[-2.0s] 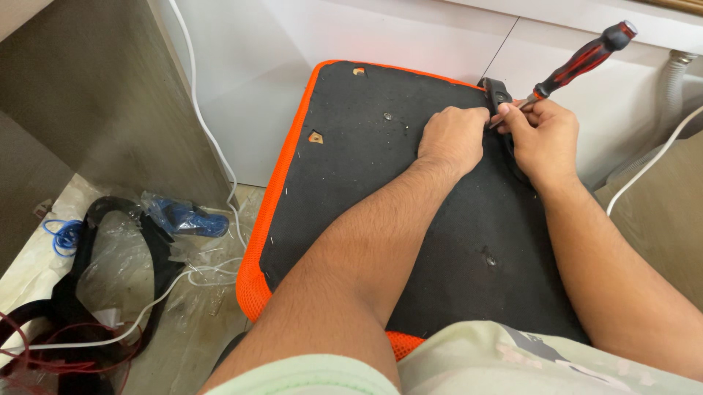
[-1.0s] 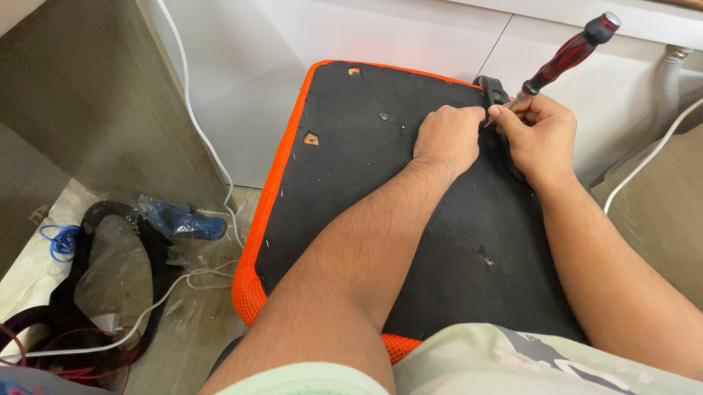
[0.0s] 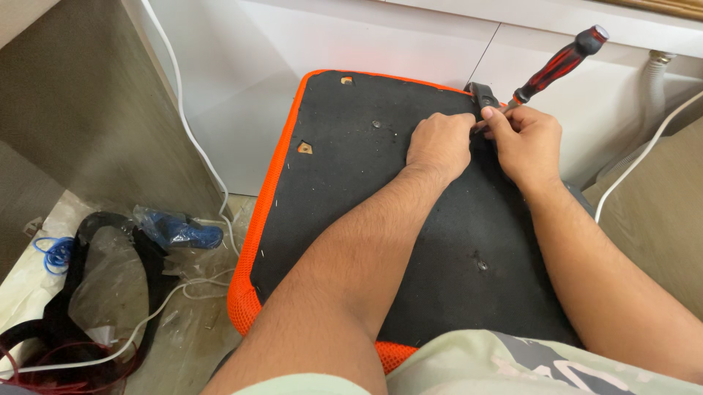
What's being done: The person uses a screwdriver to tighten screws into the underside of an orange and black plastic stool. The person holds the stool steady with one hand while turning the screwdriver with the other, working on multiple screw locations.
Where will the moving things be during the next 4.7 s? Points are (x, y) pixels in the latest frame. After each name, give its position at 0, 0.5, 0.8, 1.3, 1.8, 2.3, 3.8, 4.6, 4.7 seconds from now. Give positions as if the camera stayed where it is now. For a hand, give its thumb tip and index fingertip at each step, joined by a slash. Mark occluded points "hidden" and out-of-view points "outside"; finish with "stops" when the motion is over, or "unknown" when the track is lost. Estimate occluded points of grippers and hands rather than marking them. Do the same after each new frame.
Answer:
right hand: (489, 112)/(492, 129) (490, 111)/(492, 125) (485, 114)/(487, 123) (488, 112)/(489, 127) (493, 112)/(492, 127) (492, 110)/(487, 110) (487, 113)/(485, 117) (487, 112)/(488, 122) (488, 114)/(487, 110)

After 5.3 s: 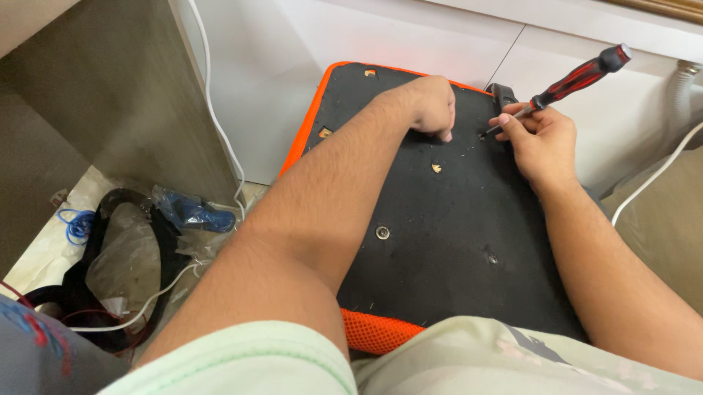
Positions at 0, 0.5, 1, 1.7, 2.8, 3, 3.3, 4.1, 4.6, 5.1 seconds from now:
red and black screwdriver: (564, 88) (535, 130) (547, 131) (541, 134) (545, 134) (556, 132) (564, 131) (491, 101) (489, 107) (498, 109)
left hand: (444, 140)/(446, 133) (427, 127)/(416, 123) (427, 121)/(417, 118) (404, 120)/(399, 104) (426, 98)/(421, 100) (467, 121)/(470, 116) (465, 128)/(468, 122) (398, 98)/(392, 86) (402, 112)/(402, 100) (404, 117)/(401, 103)
right hand: (504, 117)/(505, 113) (499, 121)/(505, 107) (502, 113)/(502, 108) (503, 118)/(503, 112) (504, 114)/(502, 114) (515, 108)/(509, 112) (538, 97)/(515, 109) (461, 84)/(464, 99) (478, 83)/(460, 106) (489, 88)/(468, 105)

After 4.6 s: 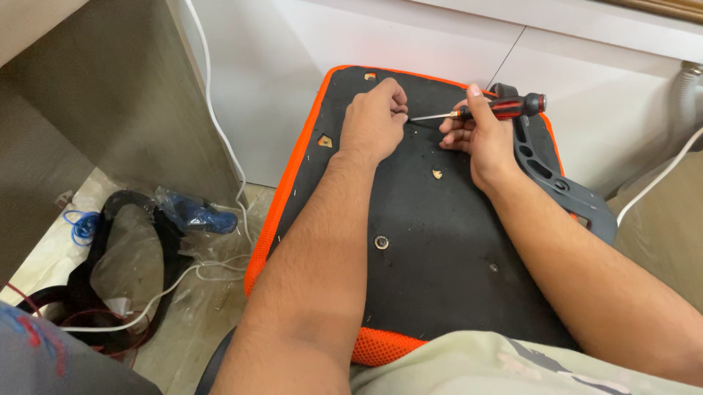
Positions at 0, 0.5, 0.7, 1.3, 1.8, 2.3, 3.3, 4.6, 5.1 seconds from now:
red and black screwdriver: (489, 110) (498, 112) (491, 110) (491, 122) (496, 118) (490, 112) (485, 94) (478, 84) (478, 95)
left hand: (400, 117)/(400, 105) (402, 122)/(399, 108) (402, 121)/(401, 109) (398, 122)/(405, 112) (394, 119)/(405, 110) (400, 117)/(410, 111) (407, 120)/(411, 115) (396, 117)/(410, 103) (396, 113)/(408, 98)
right hand: (476, 85)/(459, 109) (488, 90)/(467, 108) (476, 92)/(458, 107) (468, 111)/(453, 115) (478, 105)/(459, 114) (457, 101)/(463, 110) (459, 97)/(474, 79) (488, 62)/(506, 53) (489, 76)/(504, 72)

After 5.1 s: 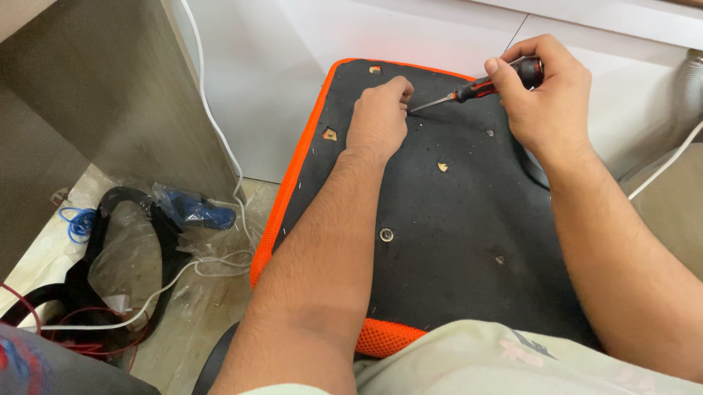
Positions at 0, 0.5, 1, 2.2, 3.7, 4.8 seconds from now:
red and black screwdriver: (481, 88) (476, 96) (479, 99) (493, 105) (494, 105) (480, 88)
left hand: (398, 108)/(410, 93) (393, 112)/(411, 95) (393, 111)/(409, 95) (410, 116)/(404, 110) (406, 111)/(392, 99) (402, 118)/(408, 116)
right hand: (493, 69)/(508, 64) (492, 86)/(513, 60) (493, 99)/(528, 60) (487, 101)/(493, 89) (490, 99)/(508, 81) (469, 88)/(486, 68)

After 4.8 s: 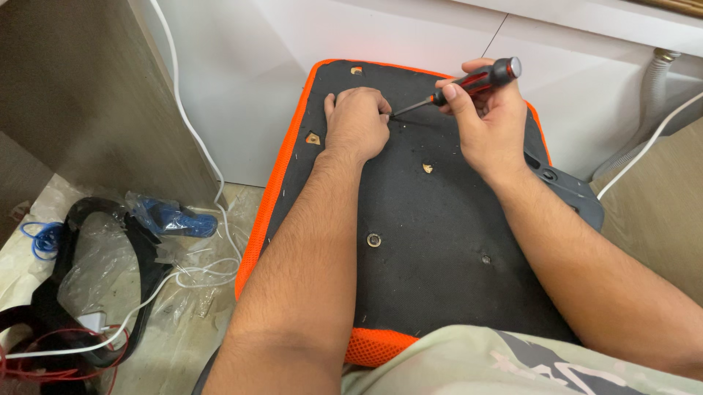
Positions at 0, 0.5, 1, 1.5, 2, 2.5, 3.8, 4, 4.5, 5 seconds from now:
red and black screwdriver: (461, 88) (457, 83) (451, 79) (449, 81) (451, 70) (450, 67) (455, 72) stops
right hand: (450, 88)/(466, 68) (437, 82)/(474, 50) (448, 79)/(464, 52) (459, 70)/(483, 60) (460, 71)/(488, 29) (458, 53)/(489, 32) (470, 52)/(490, 26) (465, 57)/(485, 33) (466, 58)/(488, 44) (468, 64)/(483, 34)

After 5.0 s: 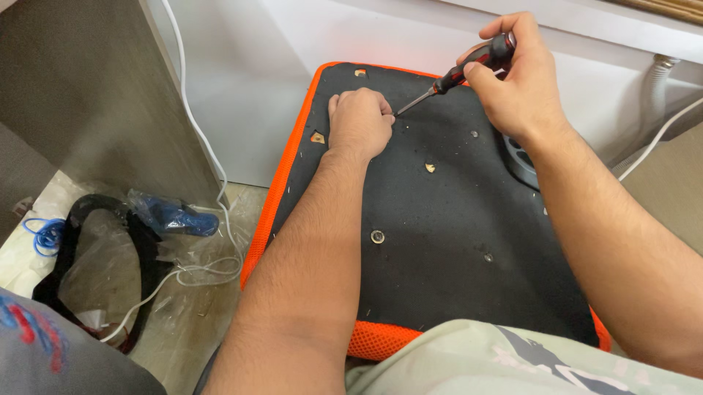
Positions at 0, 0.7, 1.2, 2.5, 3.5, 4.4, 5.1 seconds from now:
red and black screwdriver: (457, 76) (460, 76) (461, 78) (465, 84) (469, 96) (460, 111) (463, 112)
right hand: (472, 67)/(487, 37) (472, 57)/(493, 39) (469, 59)/(492, 40) (486, 65)/(495, 43) (495, 74)/(504, 71) (455, 111)/(500, 86) (456, 112)/(479, 98)

